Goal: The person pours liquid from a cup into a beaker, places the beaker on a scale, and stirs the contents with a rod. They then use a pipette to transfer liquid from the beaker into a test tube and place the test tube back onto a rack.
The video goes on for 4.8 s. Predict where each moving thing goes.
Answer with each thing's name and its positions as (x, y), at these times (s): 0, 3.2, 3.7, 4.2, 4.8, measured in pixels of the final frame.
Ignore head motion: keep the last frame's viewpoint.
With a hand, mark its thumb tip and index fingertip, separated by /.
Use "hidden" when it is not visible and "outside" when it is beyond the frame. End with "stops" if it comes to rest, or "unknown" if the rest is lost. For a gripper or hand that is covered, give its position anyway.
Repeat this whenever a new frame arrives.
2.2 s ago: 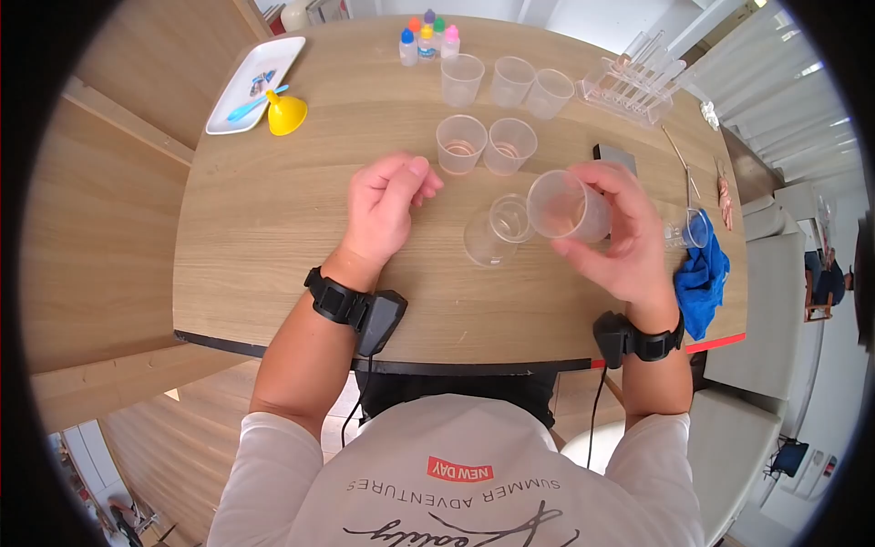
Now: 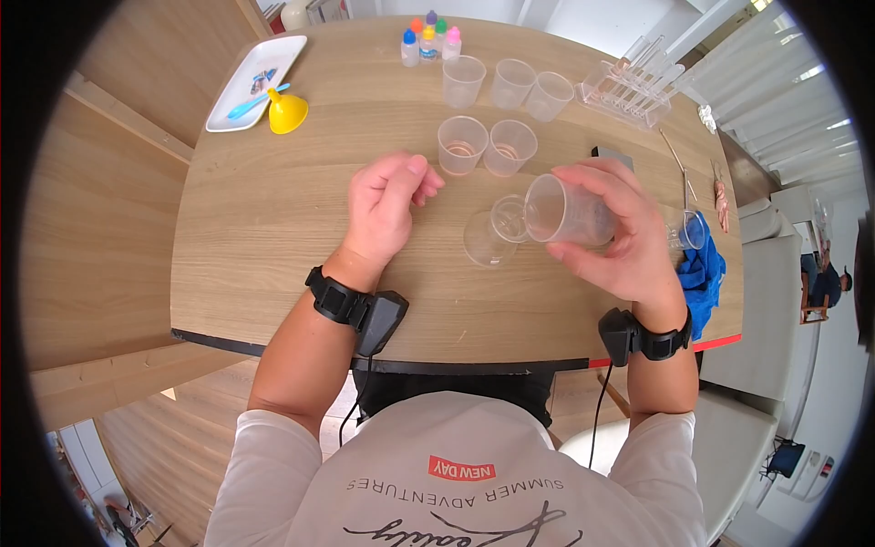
translucent plastic cup: (567, 212) (531, 213) stops
right hand: (560, 243)/(559, 176) (548, 234)/(517, 184) unknown

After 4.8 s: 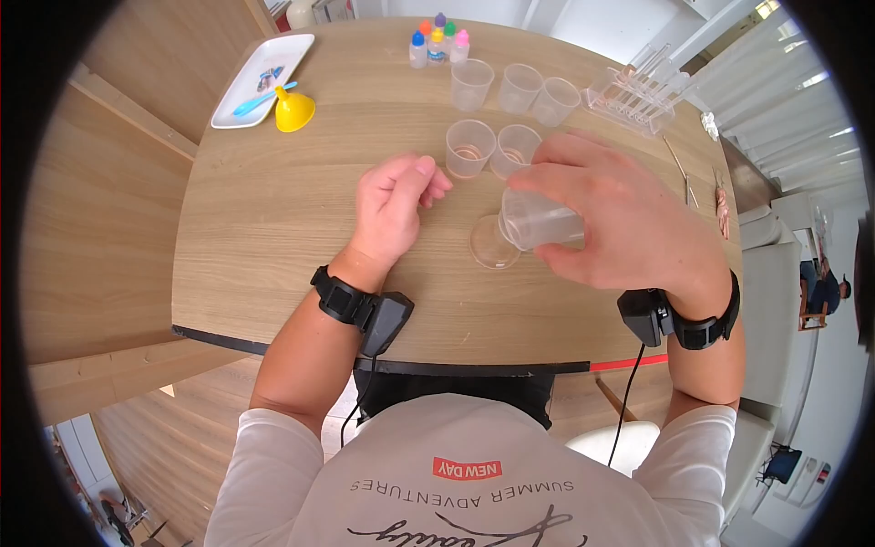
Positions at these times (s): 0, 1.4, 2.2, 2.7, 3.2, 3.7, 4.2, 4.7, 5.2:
translucent plastic cup: (541, 217) (563, 159) stops
translucent plastic cup: (515, 149) (515, 149) (561, 122) (585, 201) (573, 219) stops
right hand: (557, 240)/(525, 188) (537, 176)/(553, 107) (570, 142)/(585, 93) (574, 237)/(585, 166) (563, 248)/(566, 182) (565, 249)/(562, 185) stops

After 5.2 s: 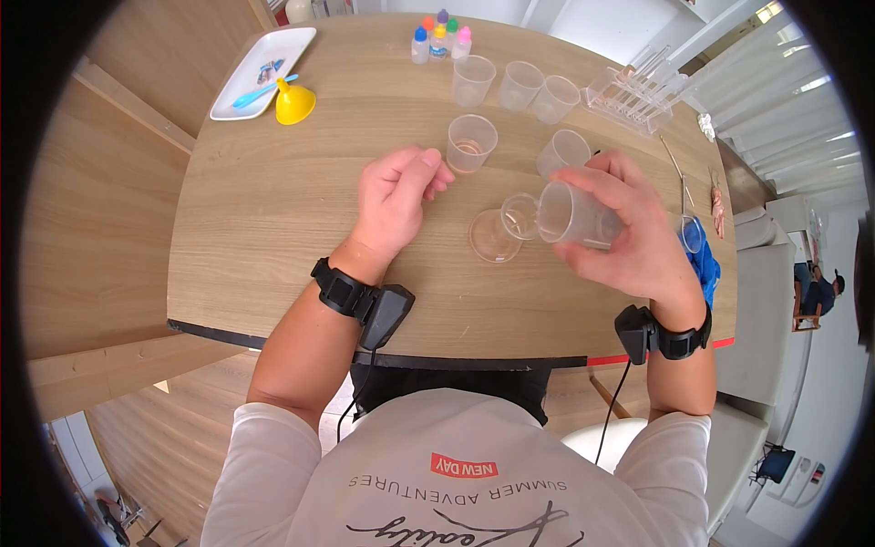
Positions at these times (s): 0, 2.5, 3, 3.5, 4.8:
translucent plastic cup: (580, 215) (549, 214) (540, 218) (539, 219) (602, 142)
right hand: (568, 246)/(561, 179) (563, 231)/(528, 185) (568, 232)/(528, 193) (561, 228)/(527, 205) (580, 173)/(582, 99)

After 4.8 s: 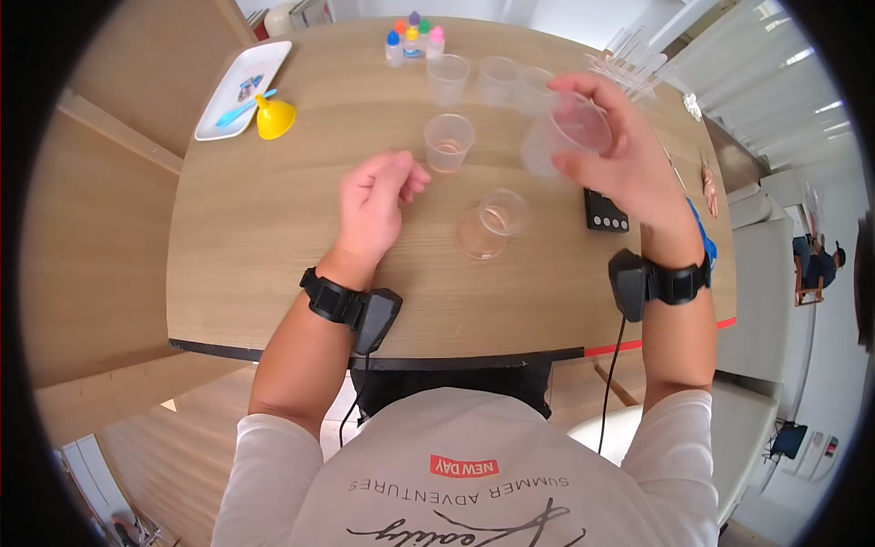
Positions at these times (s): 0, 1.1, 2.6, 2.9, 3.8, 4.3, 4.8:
translucent plastic cup: (576, 129) hidden (493, 139) stops
translucent plastic cup: (448, 142) (448, 142) (556, 203) stops
right hand: (555, 162)/(551, 87) (467, 166)/(451, 104) (556, 236)/(542, 172) (551, 233)/(539, 174) (551, 230)/(535, 175) (553, 231)/(534, 175) (559, 231)/(532, 175)

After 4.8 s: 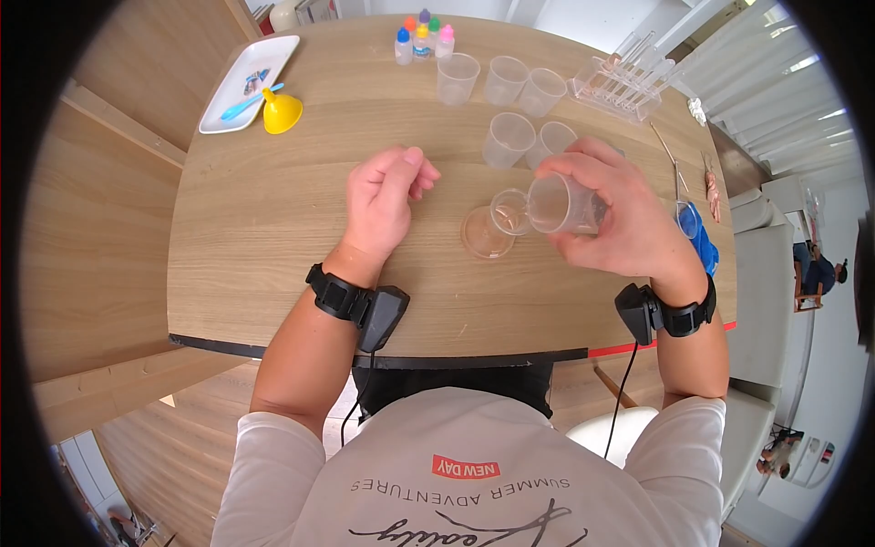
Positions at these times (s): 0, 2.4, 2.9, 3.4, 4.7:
translucent plastic cup: (565, 205) (550, 205) (542, 205) (528, 205) (515, 217)
right hand: (570, 232)/(545, 176) (554, 230)/(528, 170) (551, 227)/(522, 172) (548, 212)/(525, 176) (543, 223)/(517, 198)

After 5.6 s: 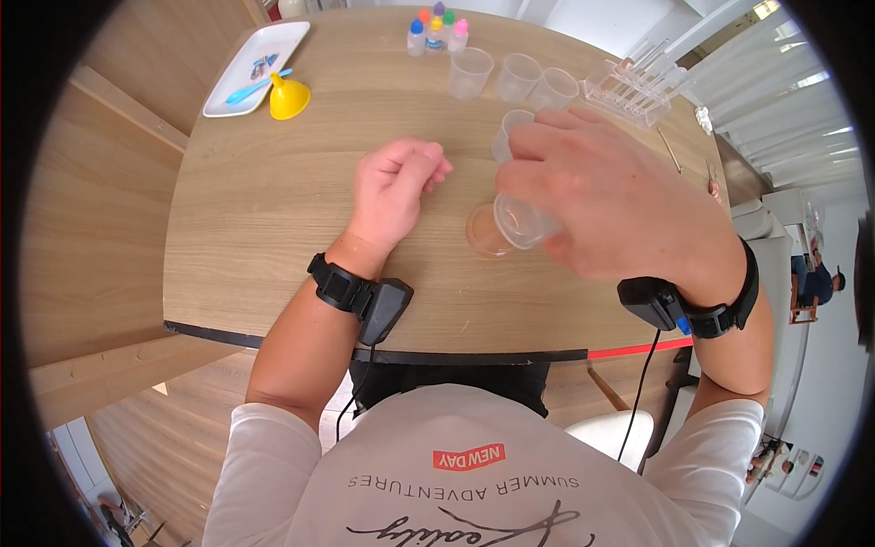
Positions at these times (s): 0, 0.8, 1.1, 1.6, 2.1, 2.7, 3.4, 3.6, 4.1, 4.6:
translucent plastic cup: (529, 217) (526, 209) (524, 206) (525, 200) (527, 201) (526, 198) (522, 218) (520, 227) stops
left hand: (429, 152)/(444, 167) (500, 247)/(505, 198) stops
right hand: (558, 228)/(538, 201) (552, 223)/(519, 183) (550, 220)/(520, 181) (550, 218)/(520, 177) (553, 222)/(522, 179) (550, 215)/(518, 170) (560, 219)/(516, 195) (564, 229)/(513, 202) (560, 231)/(513, 206) (563, 238)/(519, 217)

